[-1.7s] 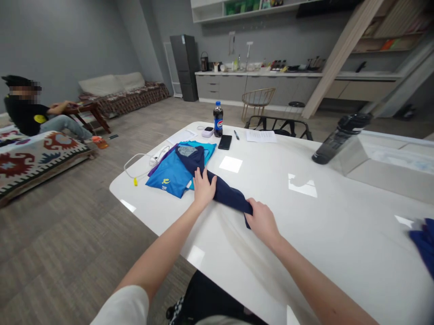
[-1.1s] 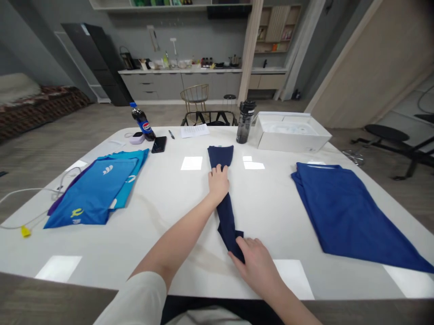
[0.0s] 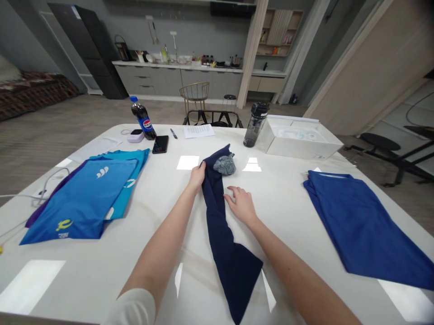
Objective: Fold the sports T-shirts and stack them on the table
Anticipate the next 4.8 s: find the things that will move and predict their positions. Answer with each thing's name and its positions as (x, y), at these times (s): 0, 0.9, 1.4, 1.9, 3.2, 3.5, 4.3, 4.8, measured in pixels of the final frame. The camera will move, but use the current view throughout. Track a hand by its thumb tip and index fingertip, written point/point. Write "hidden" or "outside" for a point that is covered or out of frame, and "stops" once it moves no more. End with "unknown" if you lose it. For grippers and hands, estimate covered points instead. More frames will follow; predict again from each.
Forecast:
navy T-shirt with patterned shoulders: (220, 221) (207, 207) (208, 211) (223, 190) (222, 188) (218, 188) (224, 215) (222, 236)
left hand: (207, 162)/(208, 167) (171, 163)/(171, 160) (192, 169)/(192, 165) (204, 174)/(202, 162) (210, 204)/(216, 202) (188, 223)/(205, 212) (185, 271)/(221, 261) (145, 295)/(158, 290)
right hand: (226, 194)/(228, 189) (218, 177)/(219, 175) (198, 169)/(200, 169) (269, 168)/(271, 165) (237, 199)/(231, 197) (252, 207)/(240, 199) (249, 273)/(235, 263) (293, 305)/(288, 305)

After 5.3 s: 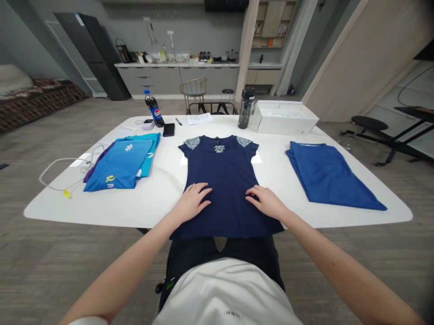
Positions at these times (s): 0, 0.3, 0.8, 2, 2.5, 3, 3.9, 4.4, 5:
navy T-shirt with patterned shoulders: (222, 183) (223, 184) (221, 188) (232, 170) (221, 174) (220, 175) (221, 177) (222, 180) (223, 182)
left hand: (208, 199)/(211, 190) (211, 169)/(211, 162) (212, 139)/(211, 136) (239, 129)/(241, 129) (214, 128)/(213, 133) (215, 129)/(214, 132) (226, 162)/(230, 162) (234, 163)/(237, 165) (232, 163)/(235, 164)
right hand: (248, 195)/(246, 194) (252, 165)/(252, 165) (254, 143)/(256, 145) (262, 131)/(263, 136) (227, 124)/(225, 126) (232, 129)/(233, 132) (237, 178)/(242, 177) (248, 202)/(254, 203) (260, 207)/(260, 211)

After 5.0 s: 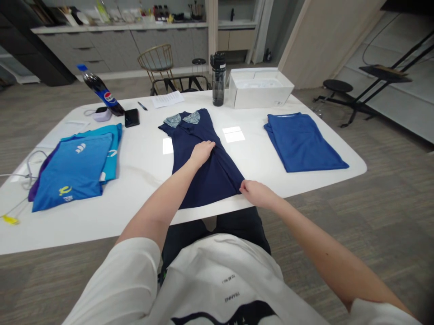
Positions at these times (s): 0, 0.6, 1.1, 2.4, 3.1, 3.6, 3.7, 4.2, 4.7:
navy T-shirt with patterned shoulders: (203, 169) (200, 169) (196, 161) (203, 165) (205, 169) (202, 164) (204, 165) (201, 158) (205, 163)
left hand: (210, 147)/(215, 148) (199, 164)/(207, 158) (201, 189)/(210, 190) (192, 143)/(193, 141) (187, 117)/(187, 118) (173, 121)/(166, 120) (171, 123)/(164, 123) (175, 107)/(174, 109) (196, 110)/(197, 111)
right hand: (243, 188)/(243, 191) (209, 197)/(213, 197) (217, 203)/(220, 190) (221, 155)/(221, 156) (204, 115)/(206, 111) (192, 112)/(191, 110) (185, 115)/(181, 112) (180, 114)/(173, 109) (206, 110)/(205, 112)

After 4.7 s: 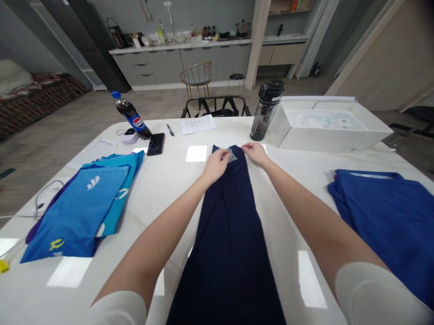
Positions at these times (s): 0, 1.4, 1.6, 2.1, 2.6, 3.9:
navy T-shirt with patterned shoulders: (229, 230) (240, 252) (237, 244) (239, 258) (242, 255) (232, 172)
left hand: (229, 155)/(230, 154) (230, 267)/(217, 264) (219, 296)/(214, 290) outside outside (215, 146)/(208, 135)
right hand: (241, 149)/(240, 150) (240, 230)/(230, 230) (236, 254)/(230, 254) (263, 324)/(251, 317) outside (243, 149)/(244, 149)

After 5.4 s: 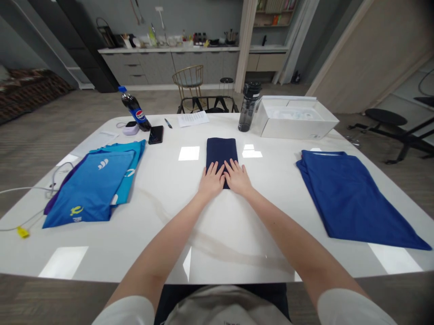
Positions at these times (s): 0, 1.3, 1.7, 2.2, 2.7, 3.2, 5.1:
navy T-shirt with patterned shoulders: (222, 157) (220, 205) (222, 208) outside outside (398, 193) (353, 195)
blue Yantai marathon T-shirt: (90, 187) (90, 187) (90, 187) (90, 187) (90, 187) (90, 187) (176, 158)
left hand: (223, 175)/(223, 165) (206, 177)/(197, 172) (210, 172)/(210, 169) (273, 200)/(271, 192) outside/(428, 146) (290, 175)/(293, 171) unknown
right hand: (225, 172)/(225, 162) (230, 178)/(238, 179) (229, 173)/(233, 173) (325, 226)/(322, 223) outside (324, 175)/(322, 171) (229, 169)/(229, 168)

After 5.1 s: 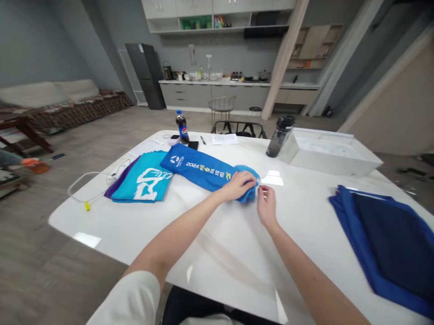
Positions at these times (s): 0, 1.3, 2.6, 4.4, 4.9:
blue Yantai marathon T-shirt: (212, 172) (264, 229) (255, 231) (248, 199) (246, 200)
right hand: (258, 190)/(257, 189) (268, 240)/(270, 242) (251, 190)/(251, 191) (311, 197)/(314, 196) (270, 179)/(268, 177)

